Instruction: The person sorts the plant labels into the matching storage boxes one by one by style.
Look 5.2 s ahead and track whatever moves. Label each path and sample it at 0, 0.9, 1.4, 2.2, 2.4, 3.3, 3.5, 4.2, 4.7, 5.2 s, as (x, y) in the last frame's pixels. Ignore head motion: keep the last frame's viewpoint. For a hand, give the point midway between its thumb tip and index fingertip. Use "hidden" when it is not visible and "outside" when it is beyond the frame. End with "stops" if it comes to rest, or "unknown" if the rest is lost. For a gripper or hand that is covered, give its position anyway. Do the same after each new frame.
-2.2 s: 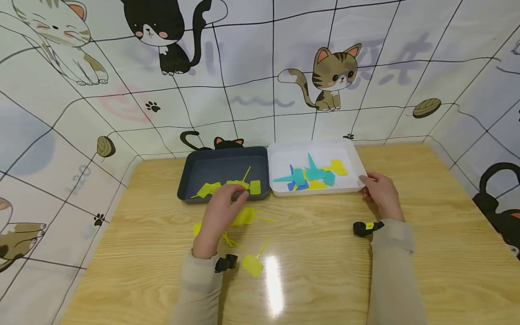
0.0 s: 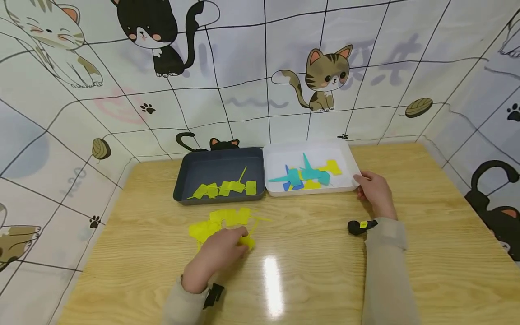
yellow T-shaped plant label: (247, 241) (212, 185) (196, 188) stops
left hand: (249, 244) (210, 186) (191, 189) (186, 196) (187, 197) (201, 202) (210, 210) (221, 218) (220, 220) (224, 214)

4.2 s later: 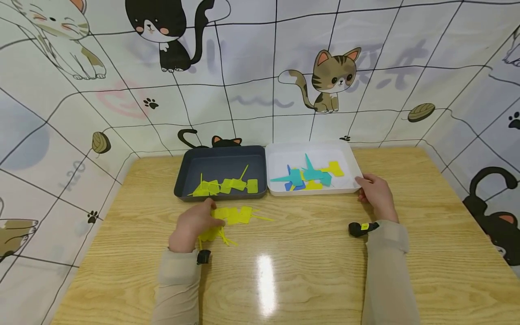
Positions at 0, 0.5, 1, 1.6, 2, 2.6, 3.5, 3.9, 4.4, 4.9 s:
yellow T-shaped plant label: (219, 214) (219, 214) (226, 213) (226, 198) (221, 189) (206, 180) (213, 183) (218, 181) stops
left hand: (222, 216) (222, 218) (226, 213) (224, 198) (218, 188) (215, 189) (221, 194) (222, 194) (218, 189) (241, 208)

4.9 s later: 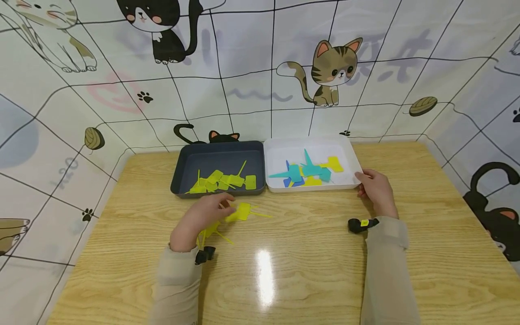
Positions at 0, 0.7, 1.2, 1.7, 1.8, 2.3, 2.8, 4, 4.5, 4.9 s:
yellow T-shaped plant label: (244, 211) (245, 211) (243, 214) (243, 218) (243, 218) (235, 200) (209, 181) (194, 182) stops
left hand: (238, 205) (248, 211) (246, 216) (245, 216) (244, 214) (235, 196) (215, 182) (199, 186) (202, 189) (203, 190)

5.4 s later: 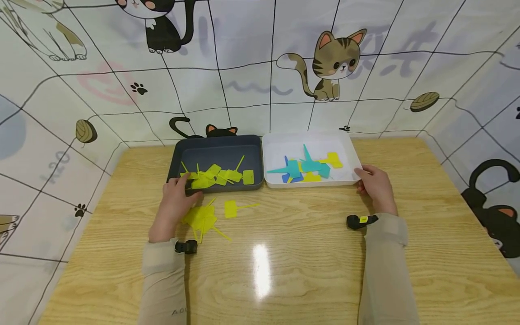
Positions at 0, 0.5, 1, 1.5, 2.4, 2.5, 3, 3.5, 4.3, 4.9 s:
yellow T-shaped plant label: (231, 209) (231, 209) (231, 209) (231, 209) (232, 212) (231, 211) (231, 209) (240, 192) (219, 170) (231, 176)
left hand: (198, 183) (203, 182) (230, 203) (234, 208) (233, 213) (233, 213) (235, 212) (237, 200) (230, 177) (231, 182)

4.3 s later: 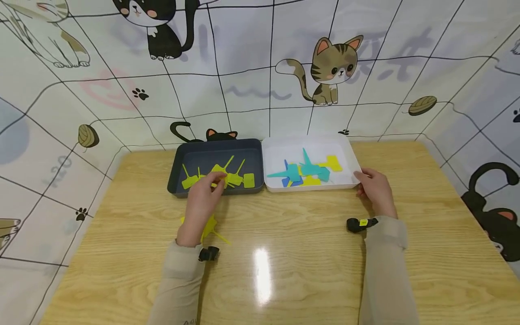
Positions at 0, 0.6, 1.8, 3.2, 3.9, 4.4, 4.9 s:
yellow T-shaped plant label: (219, 173) (231, 179) stops
yellow T-shaped plant label: hidden hidden hidden (192, 219) (201, 211) (204, 209) (199, 200)
left hand: (229, 180) (231, 185) (230, 187) (196, 221) (206, 213) (211, 213) (209, 201)

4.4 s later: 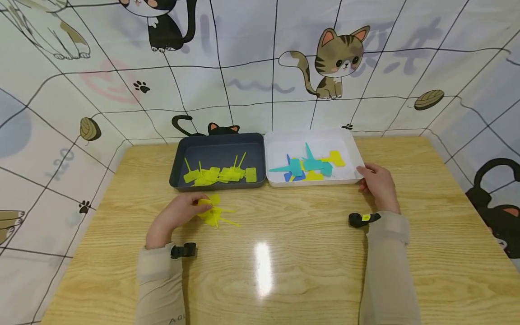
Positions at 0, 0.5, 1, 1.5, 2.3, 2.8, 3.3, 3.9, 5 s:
yellow T-shaped plant label: (206, 204) (201, 195) (203, 182) (211, 167) (215, 166) stops
yellow T-shaped plant label: hidden (208, 214) (208, 214) (208, 214) (208, 214) (208, 214) (208, 214) (208, 214) (209, 203)
left hand: (213, 208) (211, 196) (203, 178) (211, 167) (214, 167) (216, 165) (206, 159) (207, 205) (210, 207)

